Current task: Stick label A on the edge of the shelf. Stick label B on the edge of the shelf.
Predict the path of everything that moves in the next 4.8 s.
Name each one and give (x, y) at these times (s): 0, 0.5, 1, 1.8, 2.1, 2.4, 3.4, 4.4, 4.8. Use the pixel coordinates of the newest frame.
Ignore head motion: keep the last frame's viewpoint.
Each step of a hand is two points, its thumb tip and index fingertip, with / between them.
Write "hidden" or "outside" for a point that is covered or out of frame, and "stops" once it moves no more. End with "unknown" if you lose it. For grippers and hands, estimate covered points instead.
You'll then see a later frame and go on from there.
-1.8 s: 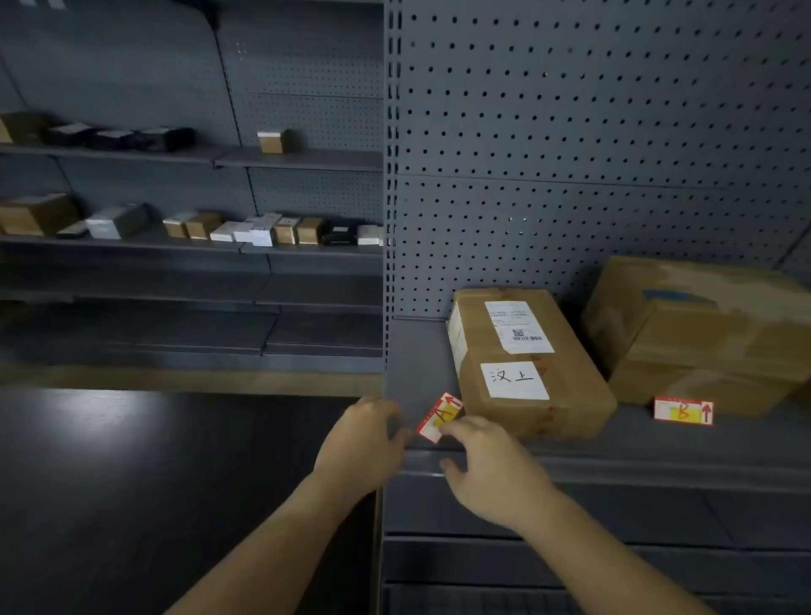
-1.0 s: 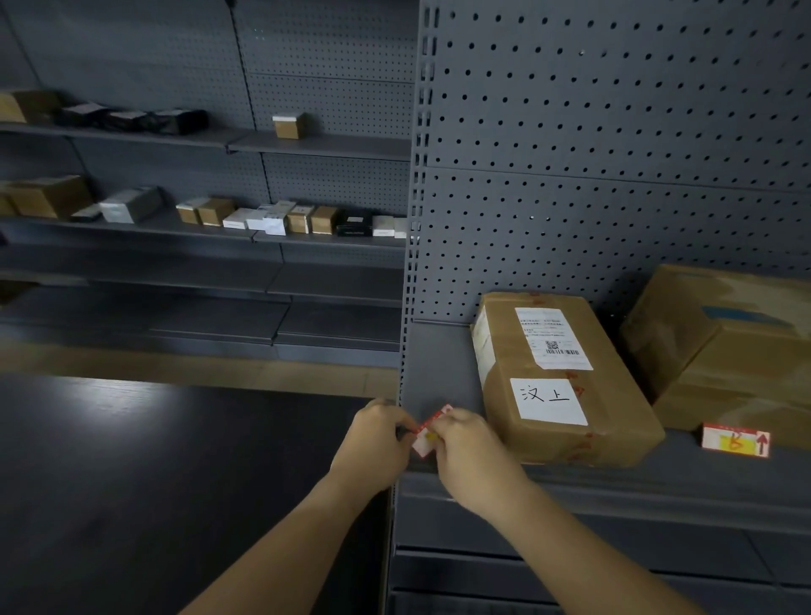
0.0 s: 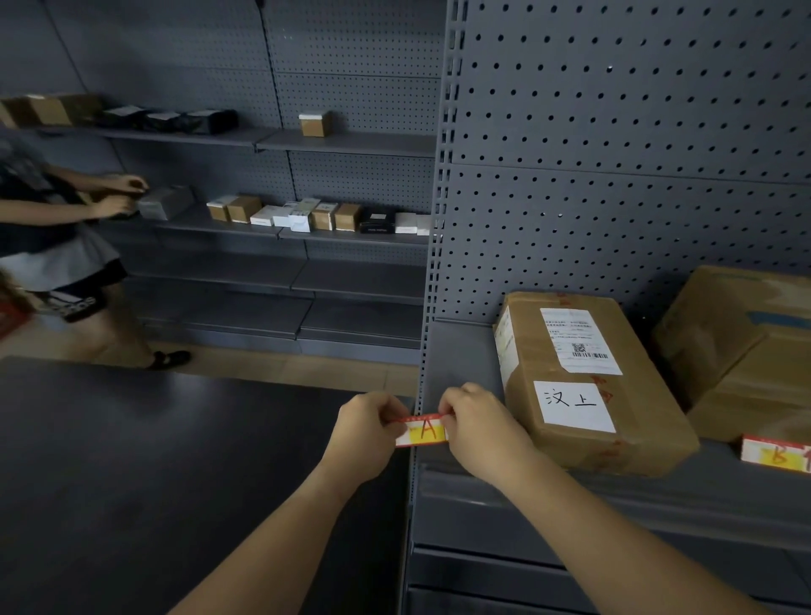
red and yellow label A: (424, 431) (472, 428) (636, 495) (630, 499) (606, 504) (589, 511) stops
red and yellow label B: (777, 454) (777, 454) (777, 454) (777, 454) (777, 454) (777, 454) (777, 454) (800, 462) outside
left hand: (400, 423)/(407, 415) (415, 409)/(408, 398) (543, 512)/(545, 498) (527, 509)/(543, 499) (528, 512)/(548, 515) (537, 508)/(550, 518) outside/(802, 515) (767, 455)/(775, 462) outside
right hand: (441, 418)/(439, 412) (503, 420)/(497, 425) (673, 495)/(671, 499) (672, 497)/(660, 495) (644, 495)/(630, 494) (639, 511)/(620, 517) outside outside outside

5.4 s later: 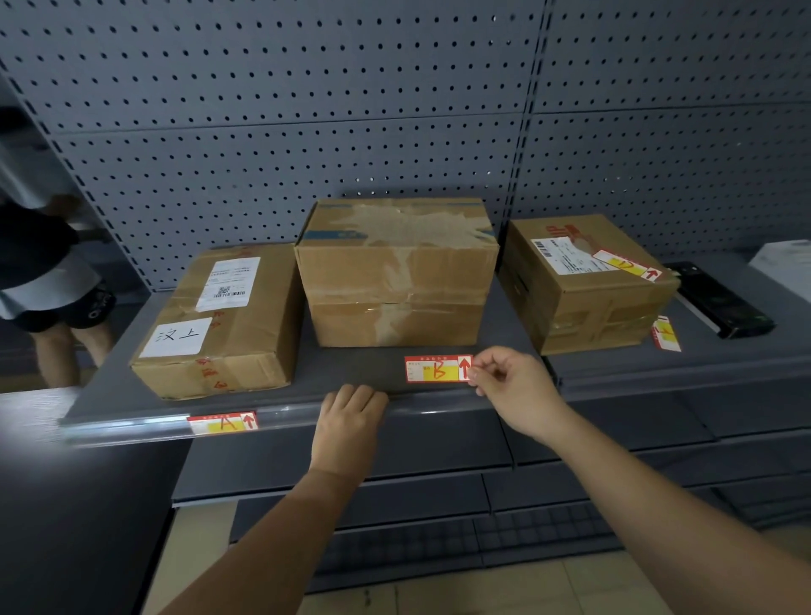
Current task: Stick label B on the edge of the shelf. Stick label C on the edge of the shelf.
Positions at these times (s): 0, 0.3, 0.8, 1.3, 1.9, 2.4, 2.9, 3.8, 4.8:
red and yellow label B: (438, 369) (434, 371) (424, 399) (425, 404) (423, 396) stops
left hand: (369, 423)/(379, 410) (369, 421)/(378, 412) (370, 421)/(380, 418) (377, 420)/(386, 410) (397, 363)/(402, 343) (518, 367)/(510, 356) (714, 387)/(695, 366) outside outside
right hand: (470, 370)/(469, 376) (466, 371)/(467, 376) (455, 389)/(451, 393) (458, 395)/(455, 398) (444, 362)/(446, 359) (584, 380)/(582, 365) outside/(795, 390) outside outside

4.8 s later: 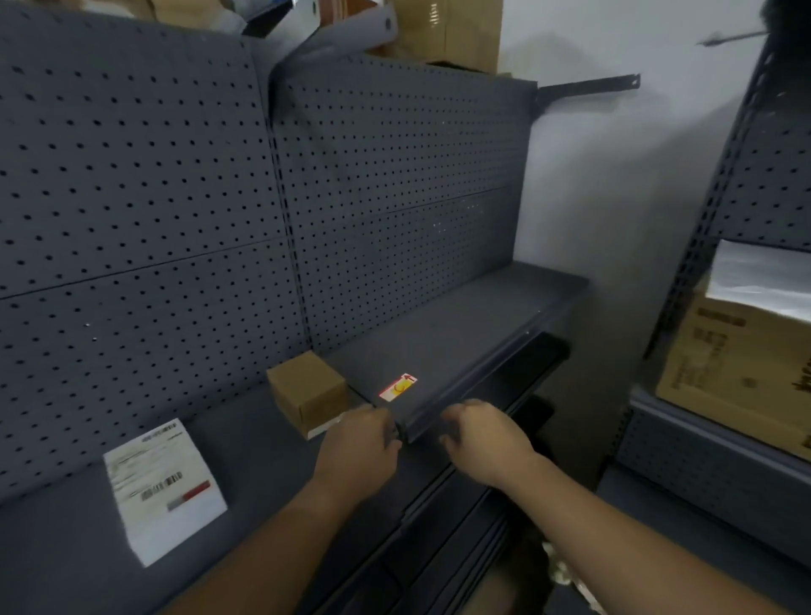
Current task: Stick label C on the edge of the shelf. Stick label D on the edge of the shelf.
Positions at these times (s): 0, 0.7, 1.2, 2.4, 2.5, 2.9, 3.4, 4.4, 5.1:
red and yellow label C: (398, 387) (402, 381) (399, 386) (363, 309) (336, 309) (56, 494) hidden hidden outside
left hand: (398, 437)/(389, 431) (393, 383)/(384, 380) (393, 389)/(376, 380) (345, 323)/(332, 302) (316, 325)/(298, 304) outside unknown
right hand: (441, 438)/(435, 420) (411, 378)/(414, 376) (412, 380)/(407, 370) (386, 306)/(386, 309) (362, 304)/(362, 306) (120, 460)/(122, 465) unknown

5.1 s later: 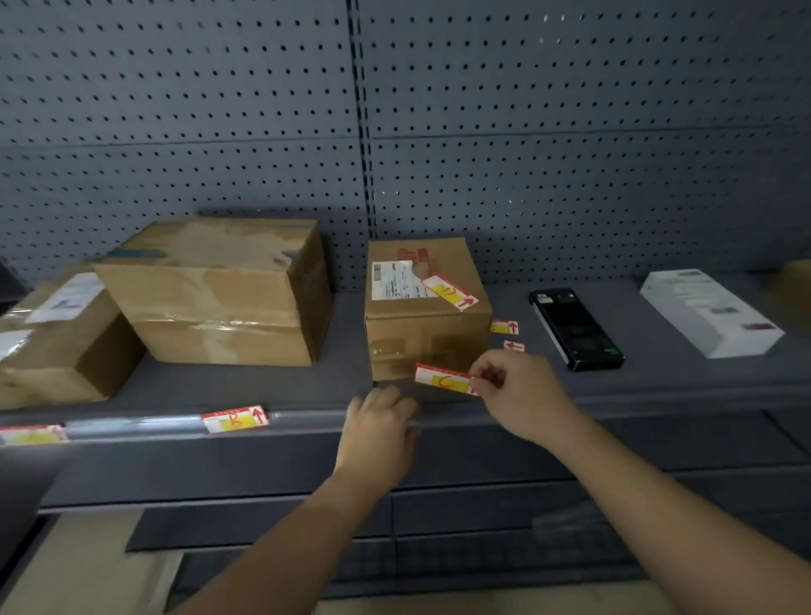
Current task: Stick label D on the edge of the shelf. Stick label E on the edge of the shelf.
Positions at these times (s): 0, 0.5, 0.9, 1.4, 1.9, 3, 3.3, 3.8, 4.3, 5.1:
red and yellow label C: (446, 379) (455, 405) (441, 415) stops
red and yellow label D: (450, 293) (450, 293) (450, 293) (450, 293) (450, 293) (452, 293) (455, 284) (603, 325) (662, 370) (629, 394)
left hand: (412, 433)/(412, 424) (397, 435)/(410, 426) (405, 429)/(412, 433) (416, 408)/(416, 400) (430, 300)/(425, 280) (431, 280)/(441, 273) (433, 270)/(433, 266) (550, 325)/(547, 314) (609, 415)/(611, 406) (577, 426)/(586, 419)
right hand: (473, 382)/(471, 384) (480, 404)/(476, 404) (461, 407)/(456, 405) (467, 390)/(463, 378) (482, 296)/(482, 281) (462, 301)/(470, 292) (479, 277)/(478, 275) (636, 332)/(639, 332) (697, 371)/(704, 371) (662, 392)/(661, 390)

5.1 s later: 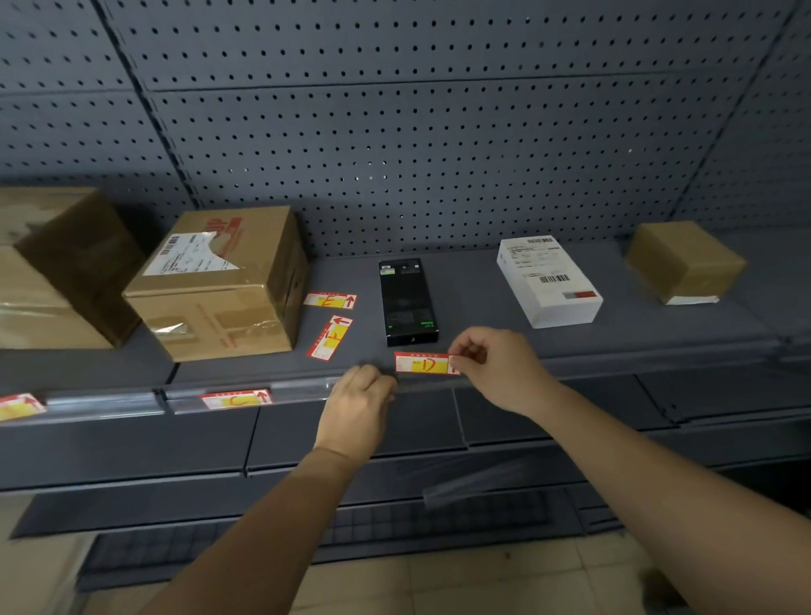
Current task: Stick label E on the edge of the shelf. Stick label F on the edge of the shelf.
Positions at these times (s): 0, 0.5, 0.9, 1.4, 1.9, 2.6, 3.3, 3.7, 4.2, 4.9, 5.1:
red and yellow label D: (427, 364) (419, 384) stops
red and yellow label E: (329, 301) (329, 301) (329, 301) (329, 301) (329, 301) (329, 301) (347, 297) stops
left hand: (382, 398)/(389, 391) (381, 405)/(390, 383) (380, 389)/(389, 366) (377, 317)/(376, 295) (332, 314)/(337, 295) (337, 306)/(337, 293) (341, 312)/(340, 292) (333, 316)/(323, 290) (336, 319)/(315, 285) stops
right hand: (452, 360)/(449, 358) (446, 371)/(436, 371) (440, 365)/(438, 351) (448, 310)/(442, 287) (402, 307)/(396, 290) (361, 280)/(361, 272) (355, 292)/(357, 288) (359, 294)/(357, 279) (361, 292)/(355, 275) (361, 296)/(348, 278) (361, 297)/(348, 279)

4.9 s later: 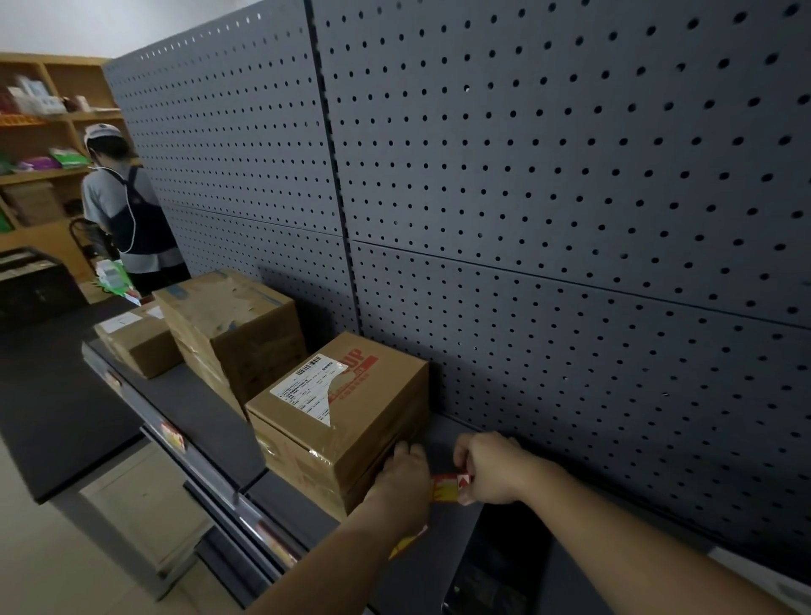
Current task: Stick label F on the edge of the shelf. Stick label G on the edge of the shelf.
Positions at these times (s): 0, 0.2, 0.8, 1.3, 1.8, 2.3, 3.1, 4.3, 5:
red and yellow label E: (447, 488) (448, 487) (454, 479) (498, 511) outside outside outside outside hidden
left hand: (417, 509)/(419, 453) (416, 505)/(419, 454) (424, 491)/(432, 443) (439, 507)/(440, 471) outside outside outside outside outside
right hand: (455, 503)/(455, 465) (454, 504)/(451, 471) (465, 471)/(465, 464) (531, 510)/(527, 517) outside outside outside outside outside

